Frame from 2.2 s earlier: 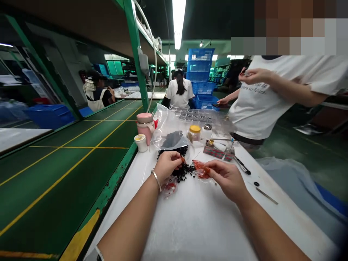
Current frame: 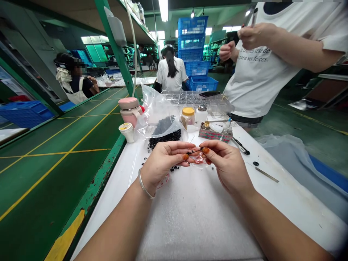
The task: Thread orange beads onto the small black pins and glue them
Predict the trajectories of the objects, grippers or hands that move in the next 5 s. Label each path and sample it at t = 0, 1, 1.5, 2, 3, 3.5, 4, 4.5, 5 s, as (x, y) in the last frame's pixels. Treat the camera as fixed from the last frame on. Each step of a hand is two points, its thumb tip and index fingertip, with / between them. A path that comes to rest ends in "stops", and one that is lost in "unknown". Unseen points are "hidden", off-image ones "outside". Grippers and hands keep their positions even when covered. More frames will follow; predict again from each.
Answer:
left hand: (191, 157)/(196, 146) (195, 156)/(195, 150) (194, 155)/(195, 150) (194, 154)/(193, 150) (196, 156)/(197, 154) (195, 156)/(198, 156) (197, 156)/(202, 151) (196, 156)/(201, 147) (194, 155)/(197, 152)
right hand: (202, 148)/(200, 147) (202, 148)/(200, 147) (201, 149)/(198, 148) (199, 151)/(196, 150) (199, 154)/(195, 152) (199, 152)/(195, 152) (200, 153)/(198, 154) (204, 149)/(202, 153) (206, 148)/(205, 152)

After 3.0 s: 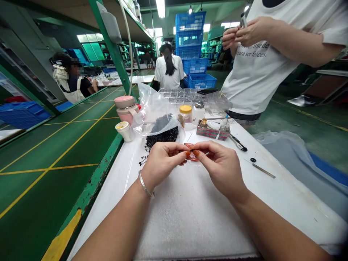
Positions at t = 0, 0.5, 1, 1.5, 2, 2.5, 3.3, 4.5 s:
left hand: (192, 153)/(194, 151) (191, 153)/(194, 153) (192, 153)/(198, 149) (192, 153)/(197, 144) (190, 153)/(193, 149) (188, 146)/(184, 144) (191, 148)/(192, 147) (192, 150)/(193, 147)
right hand: (195, 151)/(191, 149) (195, 149)/(191, 150) (196, 150)/(194, 152) (200, 147)/(198, 151) (201, 145)/(201, 149) (201, 144)/(200, 148) (197, 148)/(194, 150) (195, 149)/(193, 151)

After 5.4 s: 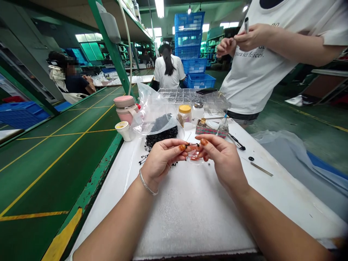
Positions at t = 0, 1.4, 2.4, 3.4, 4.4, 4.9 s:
small black pin: (192, 145) (187, 142) (184, 139) (199, 201) stops
small black pin with orange bead: hidden hidden (235, 158) (188, 161) (196, 148) (194, 157)
left hand: (188, 147)/(188, 144) (184, 144)/(181, 141) (177, 142)/(175, 138) (196, 179)/(189, 159) (194, 153)/(197, 147) (189, 159)/(192, 156)
right hand: (200, 141)/(195, 139) (204, 144)/(198, 140) (247, 156)/(241, 159) (192, 158)/(191, 157) (204, 144)/(200, 148) (199, 151)/(197, 154)

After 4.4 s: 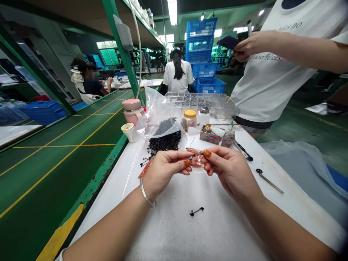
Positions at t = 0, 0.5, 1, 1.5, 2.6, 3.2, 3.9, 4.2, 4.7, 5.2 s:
small black pin with orange bead: (196, 156) (193, 165) (193, 166) (192, 165) (190, 161) (189, 159) (189, 160) (189, 160) (189, 160) (191, 162)
left hand: (193, 161)/(197, 154) (189, 166)/(192, 163) (193, 174)/(193, 164) (192, 173)/(189, 166) (188, 167)/(183, 162) (186, 163)/(181, 160) (186, 164)/(181, 160) (186, 164)/(181, 160) (186, 165)/(180, 160) (188, 171)/(184, 166)
right hand: (204, 153)/(201, 156) (199, 158)/(197, 162) (198, 160)/(196, 164) (196, 160)/(196, 163) (197, 162)/(196, 162) (197, 162)/(193, 159) (197, 162)/(193, 160) stops

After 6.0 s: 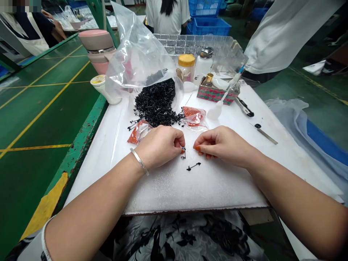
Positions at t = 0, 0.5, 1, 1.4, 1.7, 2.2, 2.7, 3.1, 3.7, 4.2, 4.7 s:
small black pin: (194, 167) (192, 165) (189, 167) (189, 169) (189, 170) (187, 169) (192, 162) (197, 154) (195, 151) (189, 148) (179, 135)
left hand: (180, 149)/(182, 149) (177, 152)/(175, 151) (177, 153)/(173, 150) (178, 142)/(175, 143) (174, 143)/(174, 142) (178, 153)/(177, 151) (177, 154)/(178, 151) (173, 153)/(176, 151) (173, 152)/(174, 151) (183, 135)/(182, 137) (183, 138)/(190, 136)
right hand: (197, 149)/(196, 151) (200, 164)/(196, 161) (194, 163)/(194, 168) (194, 163)/(192, 166) (195, 163)/(195, 169) (193, 165)/(193, 171) (200, 158)/(199, 163) (206, 153)/(203, 156) (206, 151)/(202, 154) (200, 150)/(197, 152) (195, 139)/(193, 140)

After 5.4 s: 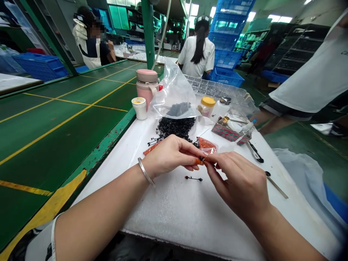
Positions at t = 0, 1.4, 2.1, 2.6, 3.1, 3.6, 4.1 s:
small black pin: (202, 159) (210, 156) (206, 153) stops
left hand: (202, 163)/(209, 158) (205, 159)/(210, 156) (200, 153)/(205, 149) (200, 152)/(204, 147) (200, 153)/(204, 148) stops
right hand: (209, 165)/(206, 161) (218, 163)/(214, 156) (210, 171)/(207, 171) (205, 181)/(204, 184) stops

